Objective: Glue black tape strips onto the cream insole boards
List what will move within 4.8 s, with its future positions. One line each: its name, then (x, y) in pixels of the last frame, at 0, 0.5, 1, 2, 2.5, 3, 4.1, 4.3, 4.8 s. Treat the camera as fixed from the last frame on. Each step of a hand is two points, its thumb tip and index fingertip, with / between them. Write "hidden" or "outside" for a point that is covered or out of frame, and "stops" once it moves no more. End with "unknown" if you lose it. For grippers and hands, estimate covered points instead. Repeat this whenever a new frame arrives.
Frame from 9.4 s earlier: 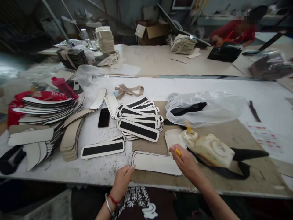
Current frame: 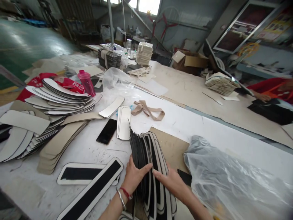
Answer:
stack of black-taped cream insole boards: (150, 171) (146, 169) (140, 168) (141, 159) (144, 163) (143, 159) (146, 164) (144, 166) (143, 165)
cream insole board with black strip: (92, 193) (92, 193) (92, 193) (92, 193) (92, 193) (92, 193) (92, 193) (92, 193) (100, 185)
right hand: (156, 170)/(158, 162) (155, 170)/(155, 158) (150, 170)/(157, 153) (155, 173)/(160, 154) (140, 168)/(156, 150) stops

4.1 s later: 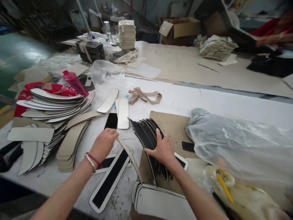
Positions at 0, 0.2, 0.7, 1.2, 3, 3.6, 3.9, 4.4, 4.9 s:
stack of black-taped cream insole boards: (152, 145) (150, 147) (149, 147) (150, 147) (149, 145) (143, 147) stops
cream insole board with black strip: (110, 179) (110, 179) (116, 170) (106, 161) hidden hidden hidden hidden hidden
cream insole board with black strip: (180, 161) (180, 161) (180, 161) (180, 161) (180, 161) (175, 151) (172, 155) (171, 156) (170, 158)
left hand: (111, 135)/(118, 136) (134, 136)/(138, 128) (121, 173)/(110, 166) (105, 165)/(104, 158) unknown
right hand: (147, 149)/(158, 130) (147, 149)/(159, 130) (147, 149)/(159, 130) (147, 148)/(159, 130) (156, 139)/(157, 135) (175, 151)/(176, 147) (181, 156)/(179, 158) (178, 156)/(173, 157) (172, 155)/(174, 159)

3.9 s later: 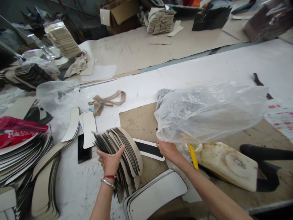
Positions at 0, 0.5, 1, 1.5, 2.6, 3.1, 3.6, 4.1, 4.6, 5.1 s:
cream insole board with black strip: (147, 149) (147, 151) (148, 153) (148, 153) (149, 152) (149, 152) (149, 152) (149, 152) (149, 152) (151, 159)
right hand: (158, 145)/(158, 146) (156, 146)/(153, 147) (152, 147)/(155, 149) (161, 151)/(158, 151) (163, 151)/(162, 152) (171, 154)/(170, 154) (209, 219)/(203, 213) (207, 214)/(210, 217) (175, 186)/(167, 179) (143, 147)/(145, 146)

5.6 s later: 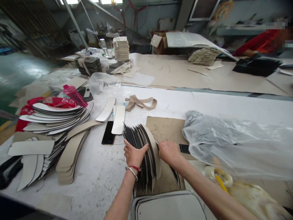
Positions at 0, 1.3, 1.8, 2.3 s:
stack of black-taped cream insole boards: (143, 155) (141, 158) (148, 150) (147, 152)
left hand: (147, 145)/(124, 141) (130, 143)/(127, 141) (139, 148)/(136, 143) (152, 154)/(133, 139)
right hand: (162, 149)/(160, 150) (146, 153)/(155, 139) (152, 150)/(157, 144) (159, 142)/(154, 146)

